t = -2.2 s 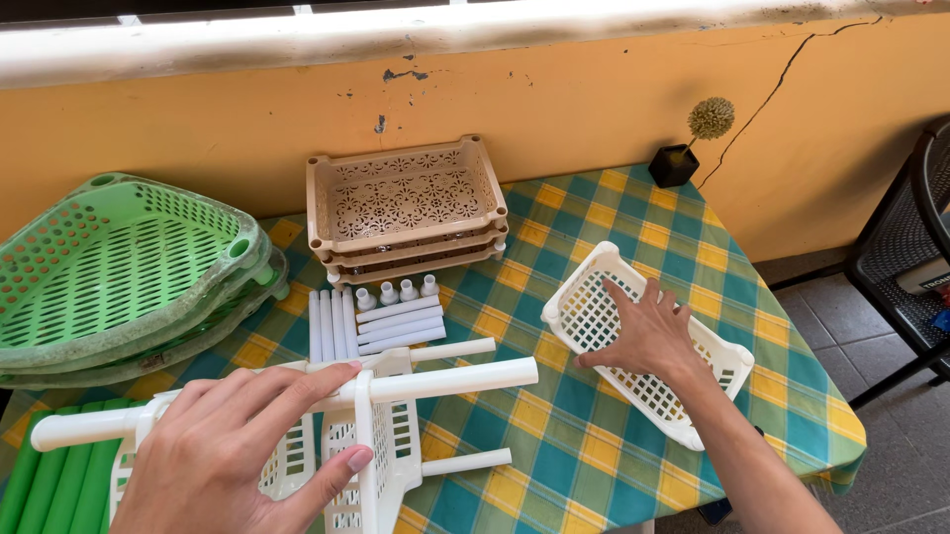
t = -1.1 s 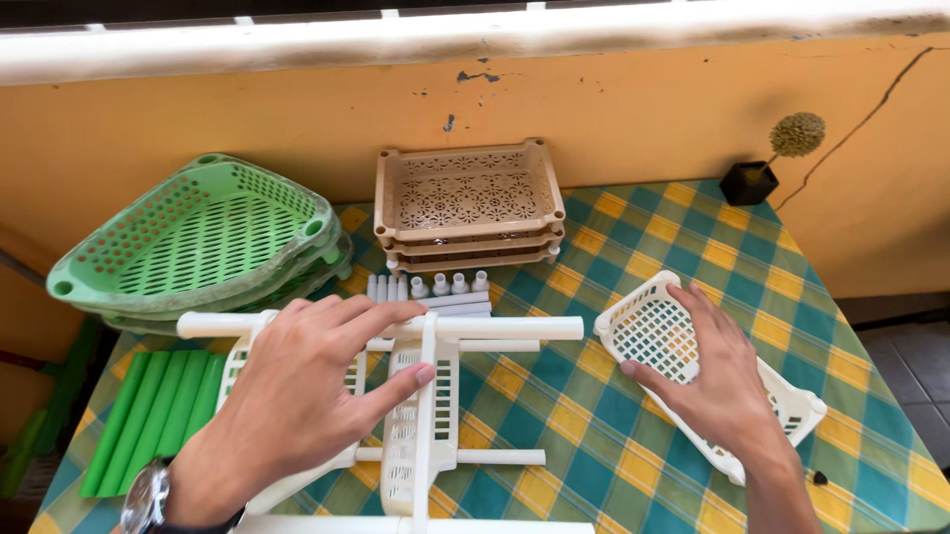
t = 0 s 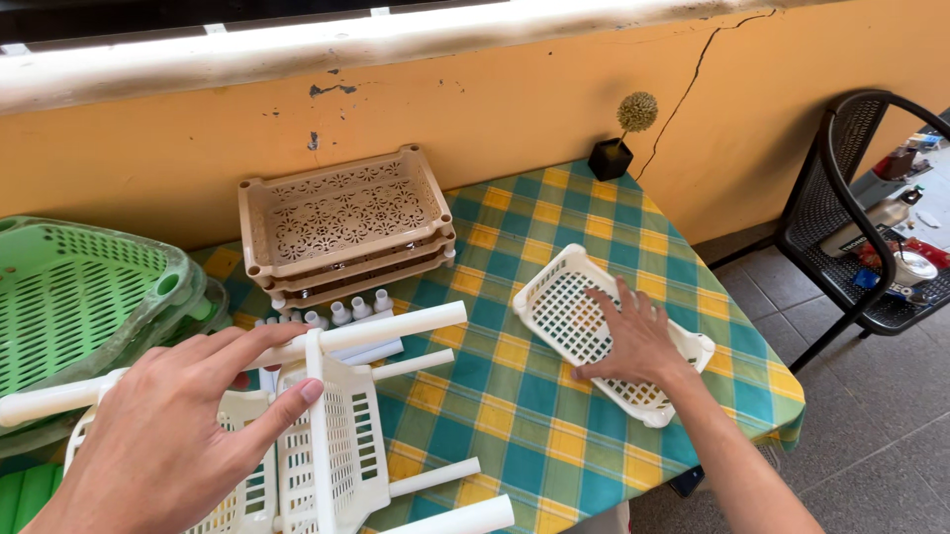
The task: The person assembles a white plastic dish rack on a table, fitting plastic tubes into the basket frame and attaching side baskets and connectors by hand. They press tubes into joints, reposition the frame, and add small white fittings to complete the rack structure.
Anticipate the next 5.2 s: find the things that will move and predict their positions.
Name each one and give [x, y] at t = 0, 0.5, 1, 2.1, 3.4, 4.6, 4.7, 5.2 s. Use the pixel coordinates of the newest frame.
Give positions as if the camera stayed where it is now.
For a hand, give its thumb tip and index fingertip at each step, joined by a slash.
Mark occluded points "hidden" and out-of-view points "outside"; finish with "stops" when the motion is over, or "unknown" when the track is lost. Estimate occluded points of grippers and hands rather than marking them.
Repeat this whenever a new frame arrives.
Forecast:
white plastic rack frame: [282, 438] [289, 432] [261, 461] [260, 451] [257, 472] [260, 463] stops
white lattice basket tray: [612, 334] [678, 309] [678, 319] [647, 335] stops
white plastic tube: [453, 521] [468, 513] outside [453, 439] [475, 379] stops
white plastic tube: [395, 326] [397, 323] [388, 331] [381, 300] [392, 298] stops
left hand: [303, 389]/[290, 338] [312, 384]/[295, 333] [304, 396]/[286, 340] [332, 439]/[297, 375] [383, 441]/[365, 410] [391, 431]/[368, 401] stops
right hand: [576, 382]/[589, 290] [627, 337]/[669, 269] [610, 338]/[652, 271] [483, 435]/[467, 414] [507, 369]/[489, 359] [479, 373]/[501, 381] [481, 374]/[495, 380] [481, 388]/[483, 366]

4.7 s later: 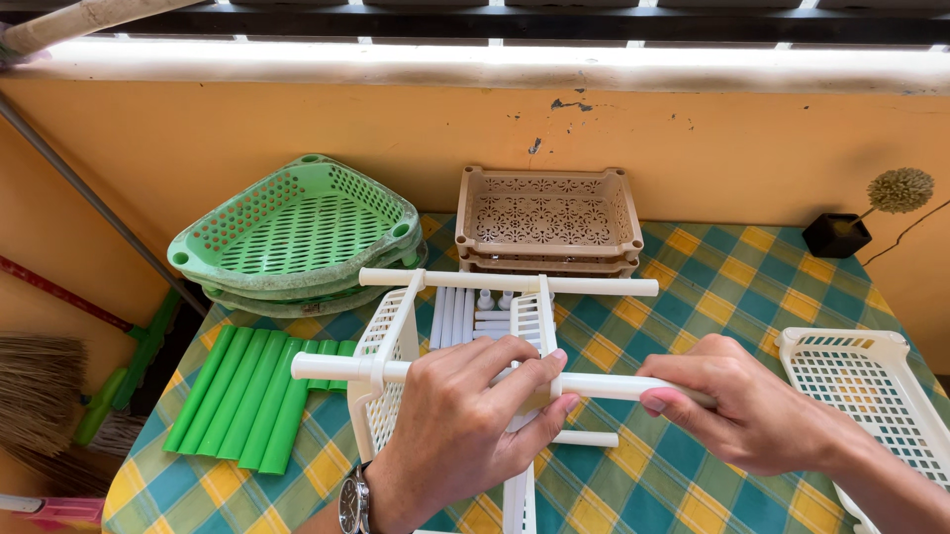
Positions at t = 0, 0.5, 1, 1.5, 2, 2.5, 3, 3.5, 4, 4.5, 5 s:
white plastic rack frame: [457, 383] [460, 383] [461, 382] [458, 381] [453, 393] [450, 397] [448, 402] [441, 410] [436, 417] stops
white plastic tube: [638, 389] [640, 391] [641, 401] [639, 393] [637, 418] [639, 424] [641, 431] [635, 447] [635, 447] [638, 466] [641, 479]
white plastic tube: [603, 286] [606, 286] [612, 291] [607, 284] [609, 296] [607, 301] [606, 303] [602, 311] [598, 311] [600, 317] [607, 321]
left hand: [568, 404]/[556, 367] [569, 402]/[556, 368] [568, 408]/[558, 377] [570, 406]/[558, 371] [564, 430]/[558, 392] [563, 436]/[556, 402] [563, 445]/[557, 405] [552, 461]/[546, 420] [553, 465]/[547, 421] [553, 481]/[545, 439] [554, 490]/[542, 452]
right hand: [645, 395]/[654, 408] [642, 408]/[649, 388] [650, 396]/[664, 370] [648, 405]/[639, 417] [646, 440]/[650, 421] [659, 417]/[666, 396] [651, 447]/[652, 450] [641, 467]/[666, 453] [653, 459]/[672, 427] [659, 490]/[660, 475] [661, 503]/[664, 455]

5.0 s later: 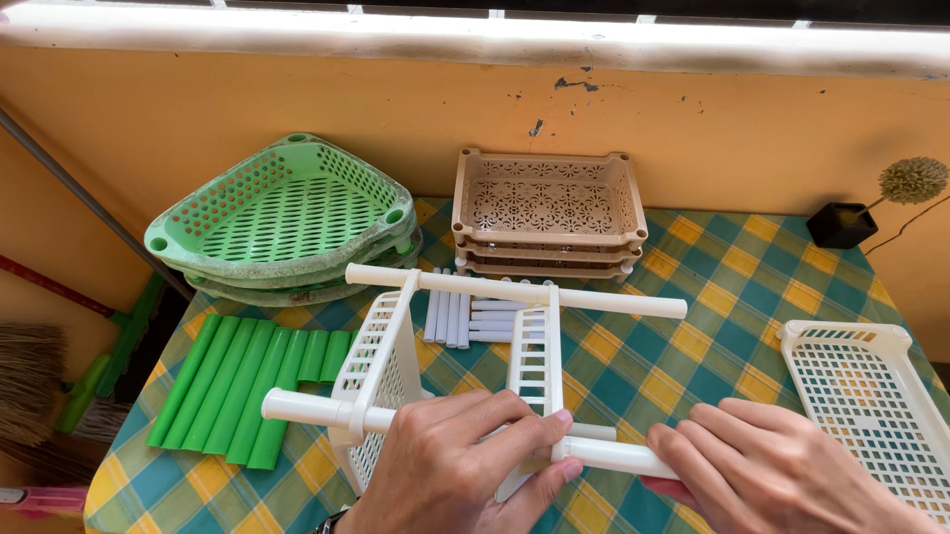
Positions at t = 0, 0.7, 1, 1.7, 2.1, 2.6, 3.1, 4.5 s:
white plastic tube: [646, 458] [649, 448] [644, 459] [647, 464] [647, 469] [642, 470] [672, 467] [698, 331]
left hand: [565, 470]/[554, 433] [562, 462]/[554, 423] [560, 470]/[552, 430] [556, 475]/[547, 433] [556, 479]/[547, 436] [550, 477]/[544, 438] [552, 484]/[546, 440] [532, 496]/[529, 454]
right hand: [666, 482]/[670, 435] [668, 470]/[668, 415] [676, 486]/[687, 469] [698, 458]/[688, 436] [684, 498]/[687, 465] [679, 490]/[683, 440] [716, 460]/[723, 438] [686, 346]/[702, 342]

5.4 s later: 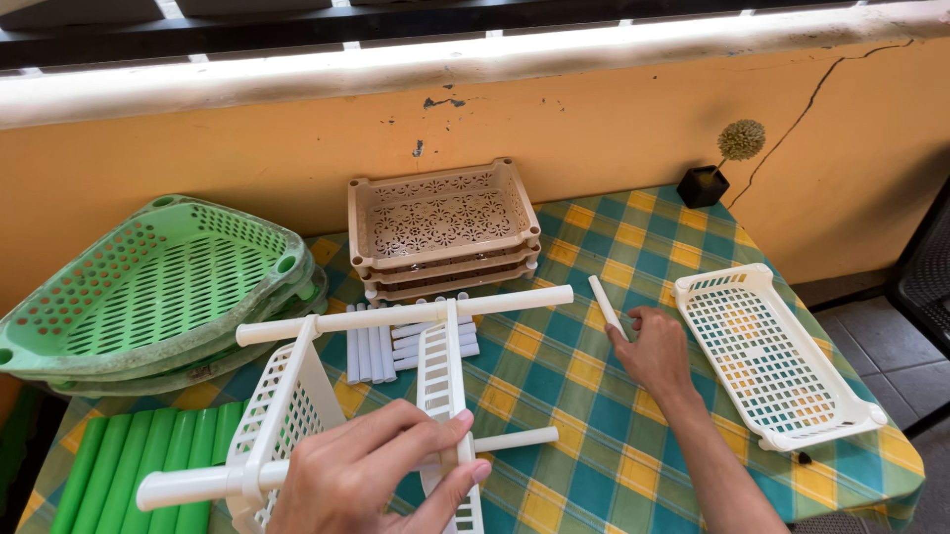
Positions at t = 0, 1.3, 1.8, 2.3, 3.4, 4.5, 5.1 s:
white plastic rack frame: [364, 420] [364, 387] [370, 387] [369, 401] [335, 429] [346, 423] [341, 454]
white lattice basket tray: [766, 357] [784, 349] [779, 284] [683, 204] [621, 218] stops
white plastic tube: [515, 301] [493, 275] [502, 273] [500, 281] [481, 311] [487, 271] [478, 274]
left hand: [474, 468]/[461, 426] [456, 422]/[434, 375] [478, 430]/[456, 380] [478, 460]/[457, 401] [423, 466]/[411, 486] [442, 429]/[443, 370] [442, 427]/[443, 369]
right hand: [609, 328]/[631, 315] [720, 369]/[726, 370] [750, 332]/[760, 329] [697, 257]/[697, 253] [631, 258]/[624, 250] [619, 313]/[620, 280] [548, 504]/[527, 487]

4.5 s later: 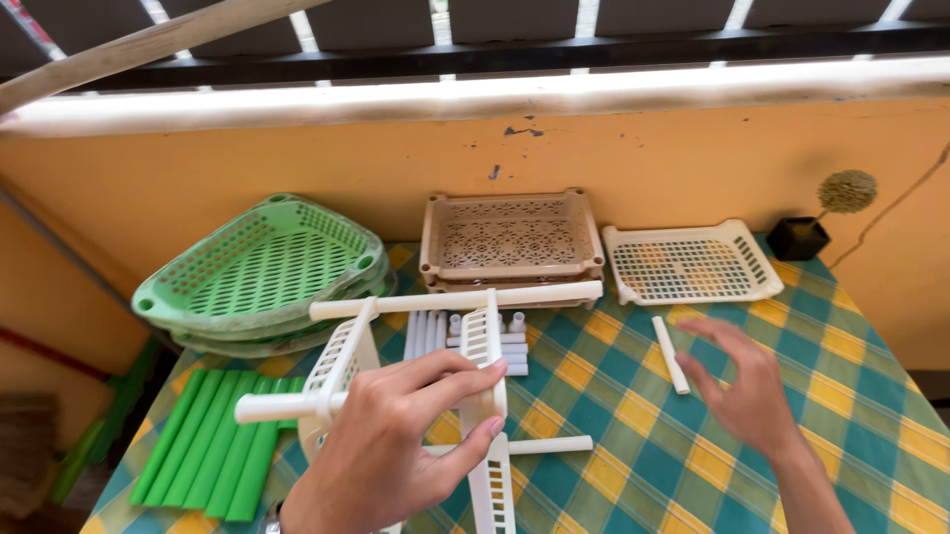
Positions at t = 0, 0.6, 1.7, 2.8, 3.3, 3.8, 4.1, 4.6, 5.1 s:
white plastic rack frame: [416, 400] [409, 425] [417, 457] [415, 437] [424, 453] stops
white plastic tube: [549, 294] [541, 295] [566, 355] [603, 370] [624, 428] [633, 442] [630, 444] [625, 464] [635, 464]
left hand: [492, 423]/[500, 372] [492, 422]/[500, 370] outside/[510, 487] [496, 392]/[509, 367] [507, 448]/[519, 420] [507, 465]/[504, 431] [508, 459]/[503, 430] [509, 470]/[504, 437] [509, 477]/[505, 438]
right hand: [679, 359]/[683, 327] outside/[564, 519] [626, 361]/[622, 319] [623, 374]/[616, 382] [633, 432]/[624, 428] [650, 455]/[642, 457] [637, 463]/[635, 456] [643, 458]/[648, 425] [655, 466]/[644, 462]

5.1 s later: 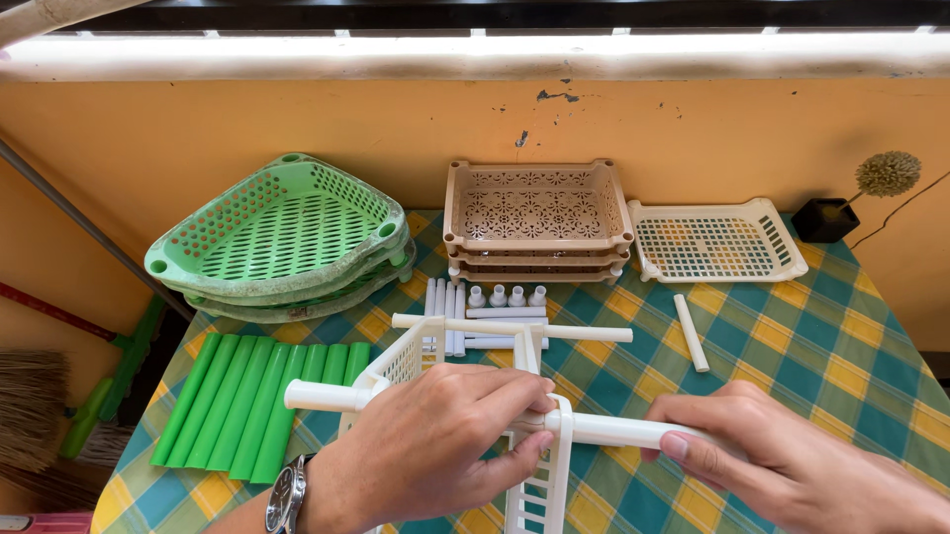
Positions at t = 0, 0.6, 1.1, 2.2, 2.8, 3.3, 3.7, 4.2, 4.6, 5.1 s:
white plastic tube: [653, 435] [656, 445] [655, 446] [663, 462] [664, 465] [661, 474] [659, 474] [658, 482] stops
left hand: [540, 445]/[536, 407] [553, 458]/[531, 433] [553, 458]/[532, 433] [557, 463]/[535, 442] [553, 467]/[534, 443] [547, 477]/[529, 449] [547, 477]/[532, 448] [538, 482]/[528, 453] stops
right hand: [675, 438]/[661, 433] [668, 468]/[674, 441] [669, 466]/[674, 428] [681, 468]/[692, 427] [694, 488]/[681, 458] [681, 494]/[680, 460] [697, 475]/[691, 438] [694, 506]/[703, 497] [692, 503]/[698, 459] [696, 501]/[703, 457]

